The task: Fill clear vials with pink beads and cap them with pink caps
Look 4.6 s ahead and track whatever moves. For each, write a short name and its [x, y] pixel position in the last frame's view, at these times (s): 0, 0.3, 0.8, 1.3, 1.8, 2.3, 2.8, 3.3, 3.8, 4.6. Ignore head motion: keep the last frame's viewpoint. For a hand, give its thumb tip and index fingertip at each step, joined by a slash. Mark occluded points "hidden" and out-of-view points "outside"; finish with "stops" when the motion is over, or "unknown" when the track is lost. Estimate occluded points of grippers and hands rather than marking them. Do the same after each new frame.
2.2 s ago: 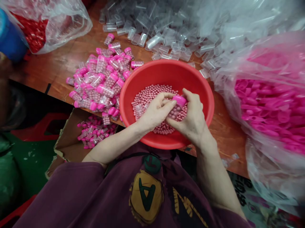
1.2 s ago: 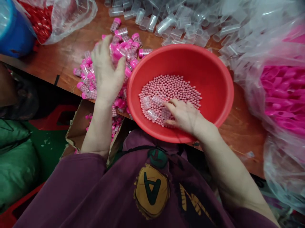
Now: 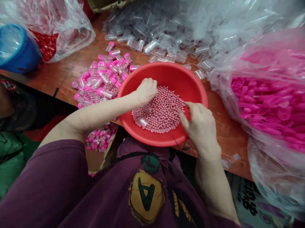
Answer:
clear plastic vial: hidden hidden [183, 97] [164, 107] [162, 110] [162, 109] [163, 110] [163, 108] stops
pink flip cap: hidden hidden hidden [224, 89] [169, 100] [169, 102] [174, 101] [166, 100] [169, 101] [168, 104]
left hand: [150, 91]/[152, 93] [167, 100]/[166, 102] [186, 105]/[188, 100] [163, 99]/[173, 101] [162, 100]/[170, 100] [163, 107]/[168, 105] [162, 108]/[169, 105] [166, 101]/[168, 104] [167, 102]/[171, 102] [170, 104]/[172, 104]
right hand: [177, 111]/[178, 102] [213, 119]/[208, 116] [236, 95]/[237, 93] [220, 89]/[219, 84] [167, 104]/[167, 95] [170, 102]/[170, 98] [174, 104]/[172, 97] [168, 101]/[166, 99] [171, 103]/[170, 100] [173, 107]/[179, 95]

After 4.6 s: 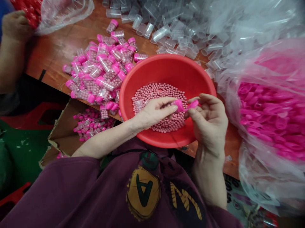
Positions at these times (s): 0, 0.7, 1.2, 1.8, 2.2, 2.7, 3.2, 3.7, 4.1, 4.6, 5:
clear plastic vial: [173, 108] [174, 110] [141, 77] [109, 87] stops
pink flip cap: [179, 105] [178, 105] [144, 69] [100, 86] stops
clear plastic vial: hidden hidden [149, 106] [160, 98] [168, 94] [180, 97] [192, 101] [202, 104] [182, 107] [190, 106] [194, 104]
pink flip cap: hidden hidden hidden hidden hidden hidden hidden hidden [265, 120] [235, 116] [231, 98]
left hand: [183, 106]/[184, 105] [187, 109]/[186, 107] [145, 75]/[148, 72] [159, 98]/[156, 85] [174, 103]/[173, 90] [155, 86]/[157, 85] [185, 114]/[185, 118] [196, 113]/[205, 106] [178, 107]/[179, 110] [186, 109]/[190, 107] [191, 108]/[196, 102]
right hand: [186, 109]/[194, 97] [167, 113]/[179, 98] [169, 109]/[178, 87] [157, 102]/[157, 96] [165, 105]/[165, 97] [175, 121]/[171, 113] [222, 118]/[213, 109] [264, 108]/[283, 104] [255, 123]/[268, 110] [233, 122]/[233, 116] [228, 103]/[227, 98]

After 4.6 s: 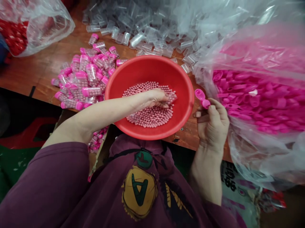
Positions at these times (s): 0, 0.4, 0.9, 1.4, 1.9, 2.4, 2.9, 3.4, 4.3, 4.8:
clear plastic vial: [171, 98] [168, 94] [146, 90] [147, 95] [149, 97] [143, 93] [149, 97] [149, 96] [152, 97] [152, 99]
pink flip cap: [202, 98] [184, 80] [155, 98] [144, 120] [144, 120] [144, 112] [156, 83] [160, 92] [159, 92] [153, 94]
left hand: [170, 101]/[172, 99] [168, 98]/[172, 93] [148, 92]/[148, 88] [149, 97]/[149, 94] [148, 98]/[150, 94] [144, 94]/[145, 91] [150, 95]/[149, 93] [151, 96]/[150, 93] [153, 95]/[153, 94] [153, 97]/[152, 95]
right hand: [207, 105]/[207, 100] [192, 87]/[194, 84] [162, 96]/[158, 96] [163, 106]/[165, 109] [158, 92]/[152, 90] [147, 113]/[150, 115] [158, 89]/[162, 82] [161, 98]/[162, 82] [162, 95]/[163, 86] [158, 96]/[154, 90]

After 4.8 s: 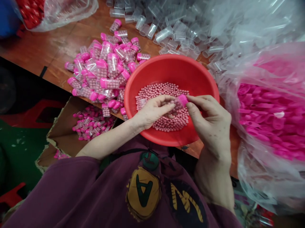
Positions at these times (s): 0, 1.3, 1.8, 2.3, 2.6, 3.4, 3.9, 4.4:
clear plastic vial: [177, 104] [173, 105] [172, 105] [173, 105] [173, 99] [141, 57] stops
pink flip cap: [183, 101] [178, 100] [178, 102] [179, 102] [180, 96] [145, 52] stops
clear plastic vial: [142, 103] [142, 103] [142, 103] hidden hidden hidden [176, 101] [169, 88]
left hand: [180, 103]/[177, 100] [182, 102]/[178, 101] [186, 107]/[181, 103] [189, 109]/[179, 108] [188, 97]/[186, 97] [143, 104]/[143, 108] [175, 95]/[174, 90] [167, 92]/[172, 85]
right hand: [186, 103]/[182, 97] [164, 111]/[177, 93] [166, 113]/[177, 97] [164, 110]/[173, 98] [162, 109]/[186, 85] [159, 117]/[159, 114] [176, 104]/[174, 102] [190, 106]/[189, 103]

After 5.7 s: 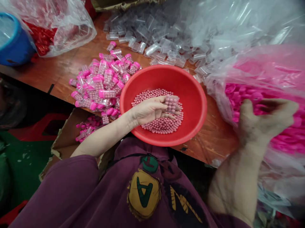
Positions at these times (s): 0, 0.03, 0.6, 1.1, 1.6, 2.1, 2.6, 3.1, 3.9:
clear plastic vial: [172, 104] [172, 104] [166, 114] [164, 113] [165, 114] [164, 112] stops
pink flip cap: hidden hidden [170, 102] [174, 102] [177, 102] [167, 104] [166, 105] [165, 105] [167, 105]
left hand: [172, 106]/[178, 99] [172, 107]/[178, 99] [172, 112]/[171, 113] [168, 110]/[170, 111] [169, 110]/[171, 110] [170, 108]/[172, 109] [171, 108]/[173, 108] [172, 107]/[171, 110] [173, 111]/[171, 110]

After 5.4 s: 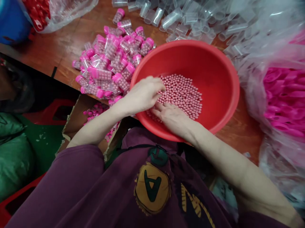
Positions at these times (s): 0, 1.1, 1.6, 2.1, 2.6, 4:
clear plastic vial: hidden hidden [217, 98] [199, 99] [185, 107] [187, 104]
pink flip cap: hidden hidden hidden hidden [217, 97] [193, 97]
left hand: [159, 93]/[163, 94] [171, 94]/[168, 98] [214, 106]/[216, 105] [198, 98]/[208, 97] [189, 98]/[196, 98] [196, 98]/[197, 100]
right hand: [158, 113]/[151, 112] [243, 118]/[234, 117] [299, 100]/[295, 95] [291, 99]/outside [207, 101]/[211, 86] [199, 99]/[195, 98]

